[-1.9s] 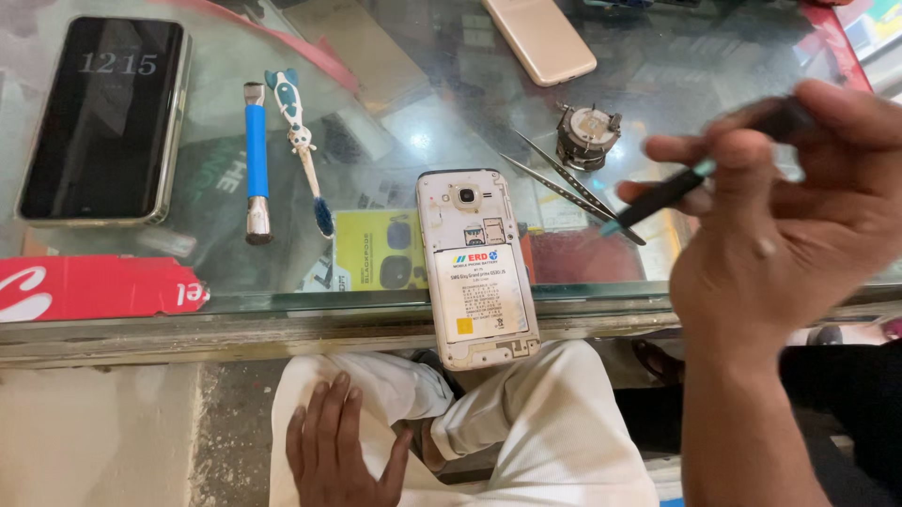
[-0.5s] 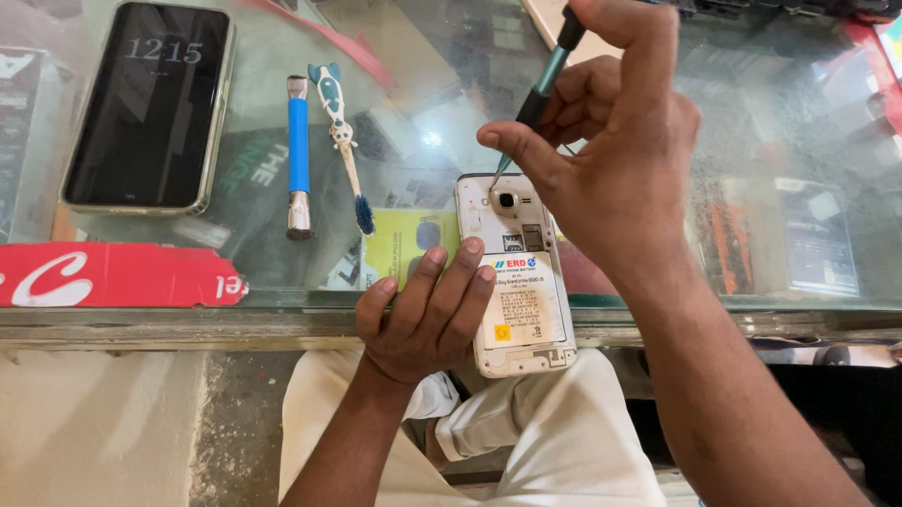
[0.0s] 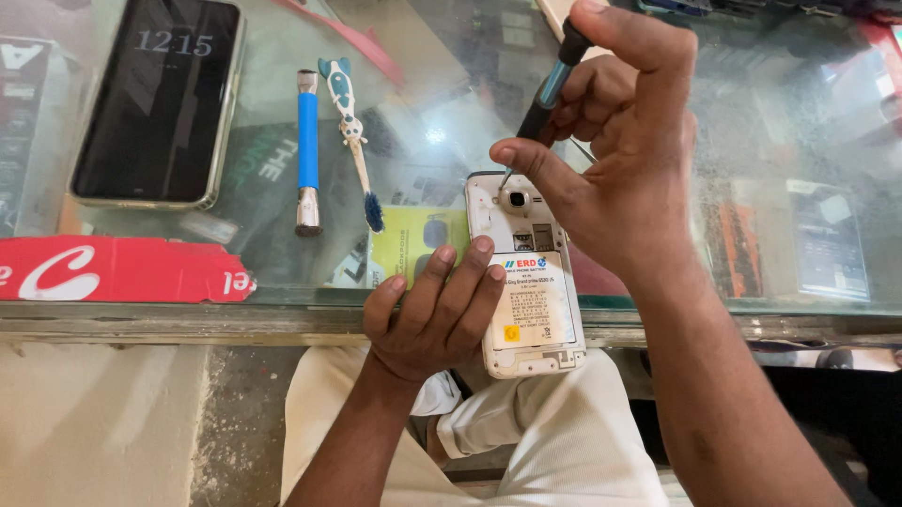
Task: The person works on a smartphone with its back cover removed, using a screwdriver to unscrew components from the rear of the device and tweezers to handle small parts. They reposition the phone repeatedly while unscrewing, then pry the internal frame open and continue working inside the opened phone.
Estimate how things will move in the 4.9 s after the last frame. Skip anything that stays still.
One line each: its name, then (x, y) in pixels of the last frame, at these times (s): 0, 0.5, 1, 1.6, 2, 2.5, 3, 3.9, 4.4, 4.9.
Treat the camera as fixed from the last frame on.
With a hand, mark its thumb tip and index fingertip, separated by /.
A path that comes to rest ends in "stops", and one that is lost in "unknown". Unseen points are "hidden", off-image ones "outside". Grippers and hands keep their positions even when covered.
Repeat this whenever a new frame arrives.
white smartphone with exposed battery: (524, 273) (577, 226) (606, 258) (605, 255) (606, 253) (610, 256) (621, 254) (617, 255) (619, 249) (615, 244)
black and teal screwdriver: (545, 101) (596, 76) (633, 96) (627, 97) (624, 95) (632, 95) (645, 94) (641, 89) (638, 83) (640, 79)
left hand: (496, 283)/(495, 271) (526, 249)/(527, 236) (556, 270)/(549, 261) (553, 268)/(548, 259) (557, 271)/(550, 257) (560, 270)/(555, 259) (568, 270)/(561, 257) (565, 275)/(559, 259) (558, 267)/(559, 254) (560, 267)/(559, 253)
right hand: (503, 154)/(584, 36) (571, 124)/outside (559, 154)/(708, 23) (592, 149)/(698, 46) (598, 138)/(696, 29) (580, 150)/(721, 1) (590, 138)/(717, 25) (590, 148)/(726, 11) (612, 135)/(721, 15) (591, 134)/outside

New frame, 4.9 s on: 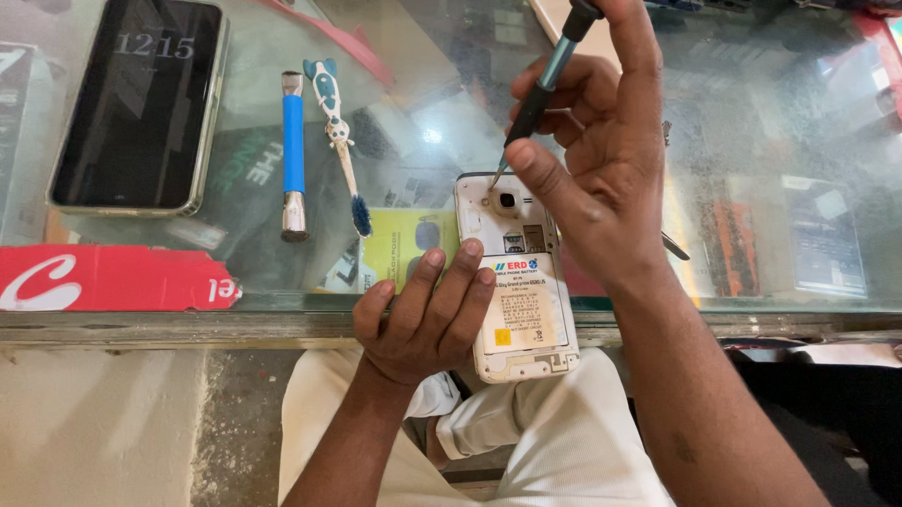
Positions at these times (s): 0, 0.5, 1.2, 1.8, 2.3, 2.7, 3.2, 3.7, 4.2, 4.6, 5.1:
white smartphone with exposed battery: (516, 276) (520, 275) (518, 275) (513, 275) (511, 274) (508, 274) (505, 277) (501, 292) (515, 307) (515, 311) (505, 314)
black and teal screwdriver: (543, 87) (547, 90) (560, 88) (547, 94) (534, 98) (538, 94) (612, 99) (574, 200) (553, 211) stops
metal tweezers: (562, 184) (562, 184) (562, 184) (562, 184) (562, 184) (562, 184) (562, 184) (562, 184) (629, 225) (647, 260) (524, 275)
left hand: (493, 289)/(485, 276) (493, 287)/(487, 274) (500, 283)/(485, 272) (489, 281)/(481, 273) (487, 279)/(478, 273) (484, 283)/(477, 272) (479, 286)/(471, 276) (476, 300)/(466, 292) (495, 322)/(483, 307) (495, 328)/(482, 310) (484, 330)/(475, 313)
right hand: (501, 148)/outside (517, 138)/outside (526, 134)/(637, 19) (516, 137)/(622, 36) (497, 150)/(607, 0) (490, 148)/(599, 11) (565, 117)/(715, 71) (564, 210)/(570, 216) (644, 248)/(649, 211) (643, 290)/(649, 231) (535, 269)/(544, 248)

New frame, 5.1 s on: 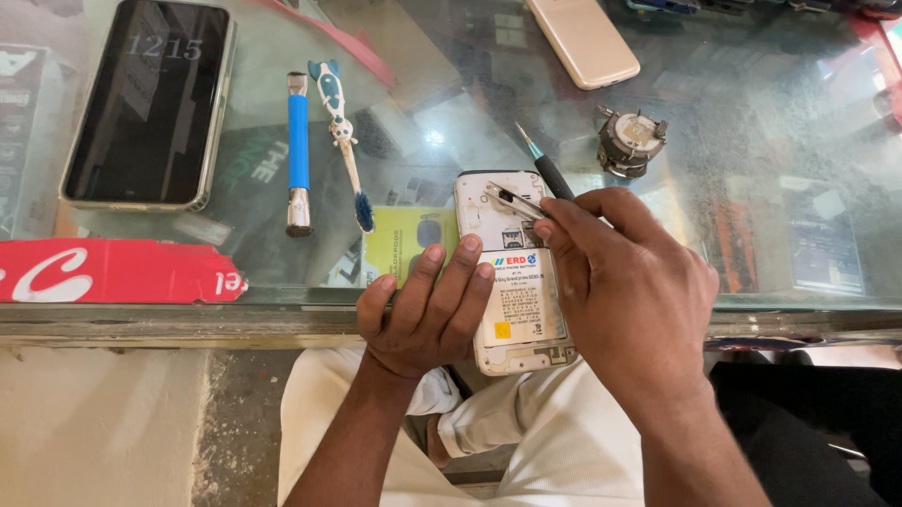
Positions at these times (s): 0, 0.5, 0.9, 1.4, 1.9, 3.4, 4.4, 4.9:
metal tweezers: (536, 210) (514, 203) (516, 203) (522, 207) (545, 206) (529, 205) (615, 221) (640, 215)
left hand: (493, 290)/(485, 269) (479, 286)/(473, 265) (481, 284)/(473, 265) (481, 281)/(478, 265) (492, 281)/(485, 265) (491, 282)/(483, 269) (505, 285)/(497, 271) (511, 283)/(498, 269)
right hand: (543, 224)/(551, 206) (534, 216)/(542, 209) (534, 219)/(543, 207) (535, 224)/(545, 208) (541, 224)/(558, 206) (537, 208)/(548, 204) (606, 224)/(612, 212) (628, 227)/(648, 205)

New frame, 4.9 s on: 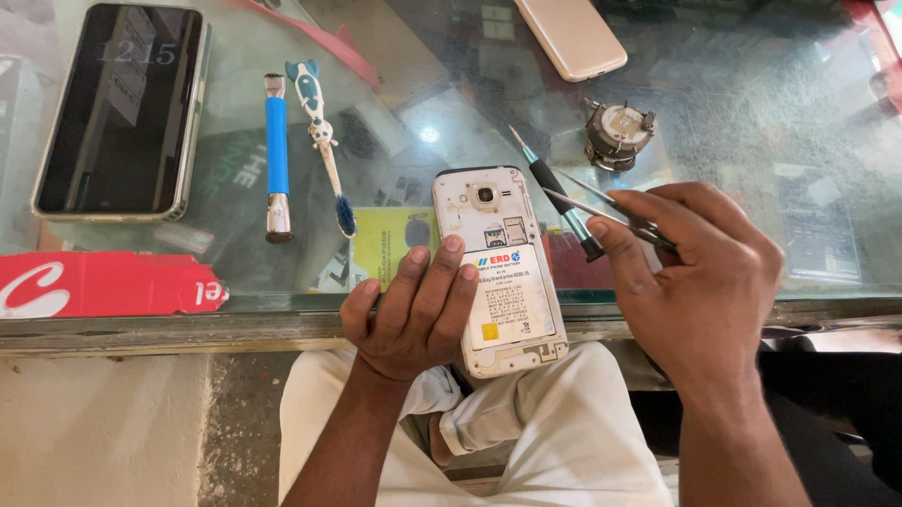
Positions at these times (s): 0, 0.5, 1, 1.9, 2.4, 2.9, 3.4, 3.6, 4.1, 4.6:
white smartphone with exposed battery: (498, 270) (504, 270) (499, 270) (493, 269) (464, 244) (405, 145) (528, 287) (521, 276) (514, 266) (512, 268)
black and teal screwdriver: (557, 194) (557, 194) (557, 194) (557, 194) (557, 194) (557, 194) (557, 194) (557, 194) (557, 194) (605, 182)
metal tweezers: (609, 211) (722, 175) (717, 171) (691, 173) (695, 178) (701, 178) (725, 172) (789, 160) (861, 172) (693, 225)
left hand: (485, 286)/(469, 272) (485, 284)/(474, 274) (484, 287)/(469, 273) (488, 300)/(477, 276) (417, 289)/(418, 226) (403, 187)/(390, 179) (502, 326)/(514, 292) (492, 315)/(504, 283) (489, 292)/(480, 296) (490, 284)/(480, 297)
right hand: (603, 222)/(624, 199) (711, 190)/(728, 170) (704, 190)/(724, 169) (679, 184)/(699, 166) (679, 187)/(705, 171) (687, 186)/(713, 172) (713, 187)/(734, 177) (783, 173)/(767, 192) (724, 171)/(784, 200) (630, 222)/(655, 217)

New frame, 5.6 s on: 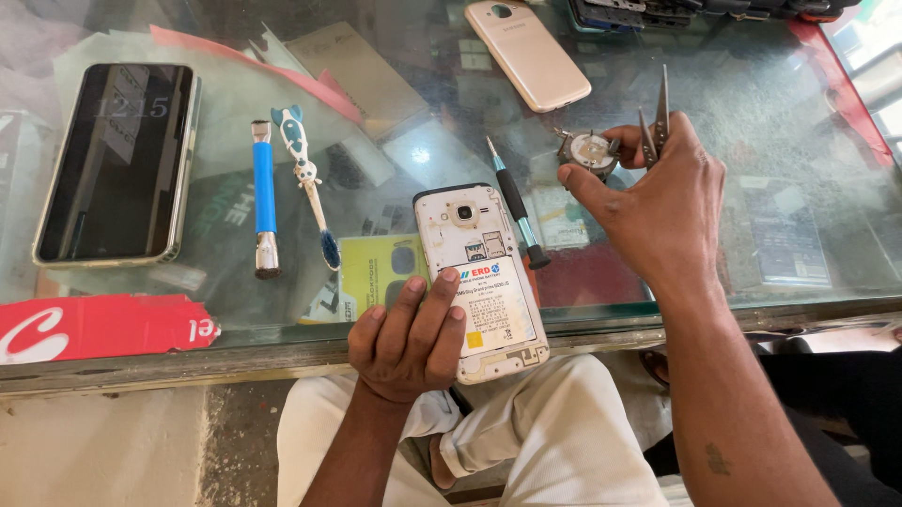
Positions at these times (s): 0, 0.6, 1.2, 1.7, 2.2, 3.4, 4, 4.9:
white smartphone with exposed battery: (479, 282) (476, 286) (471, 285) (477, 289) (482, 302) (484, 267) (491, 258) (491, 258)
metal tweezers: (655, 130) (814, 137) (631, 142) (769, 207) (769, 176) (756, 181) (754, 178) (761, 181)
round metal magnet with bits: (589, 158) (696, 149) (584, 161) (591, 170) stops
blue double-ended brush: (264, 197) (264, 197) (264, 197) (264, 197) (264, 197) (264, 197) (282, 191) (116, 110)
white and blue cartoon toothbrush: (307, 183) (307, 183) (307, 183) (307, 183) (307, 183) (307, 183) (305, 182) (161, 68)
left hand: (464, 300)/(453, 315) (461, 304)/(450, 317) (458, 301)/(445, 316) (461, 307)/(450, 320) (458, 388)/(425, 392) (503, 363)/(518, 332) (300, 256)/(298, 223) (163, 201)/(112, 175)
right hand: (571, 177)/(628, 152) (684, 153)/(758, 165) (551, 180)/(618, 172) (659, 190)/(700, 233) (684, 172)/(725, 230) (663, 184)/(713, 241) (664, 181)/(715, 238) (670, 183)/(722, 240)

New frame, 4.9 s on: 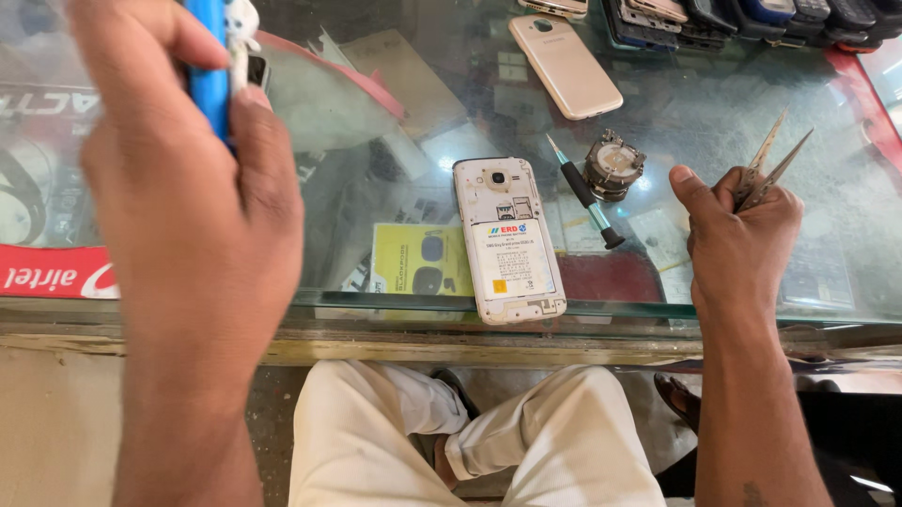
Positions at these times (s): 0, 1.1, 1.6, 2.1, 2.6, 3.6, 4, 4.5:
metal tweezers: (762, 170) (759, 167) (757, 164) (759, 163) (614, 26) (609, 18) (714, 108) (715, 251)
blue double-ended brush: (207, 63) (313, 174) stops
white and blue cartoon toothbrush: (242, 35) (355, 177) stops
black smartphone with clock display: (259, 77) (205, 126) (80, 88) (174, 131) (163, 138) stops
gold phone back cover: (565, 66) (565, 66) (565, 66) (565, 66) (558, 61) (545, 45) (538, 60) (538, 60)
left hand: (244, 128)/(215, 96) (234, 181)/(128, 115) (109, 151)/(69, 174) (221, 177)/(133, 138) (182, 179)/(138, 159) (174, 191)/(143, 179) (172, 198)/(150, 188) (520, 360)/(511, 273)
right hand: (678, 172)/(723, 225) (676, 171)/(722, 223) (674, 167)/(720, 218) (677, 167)/(721, 215) (564, 84)/(629, 83) (570, 78)/(629, 59) (710, 121)/(677, 108) (716, 270)/(733, 246)

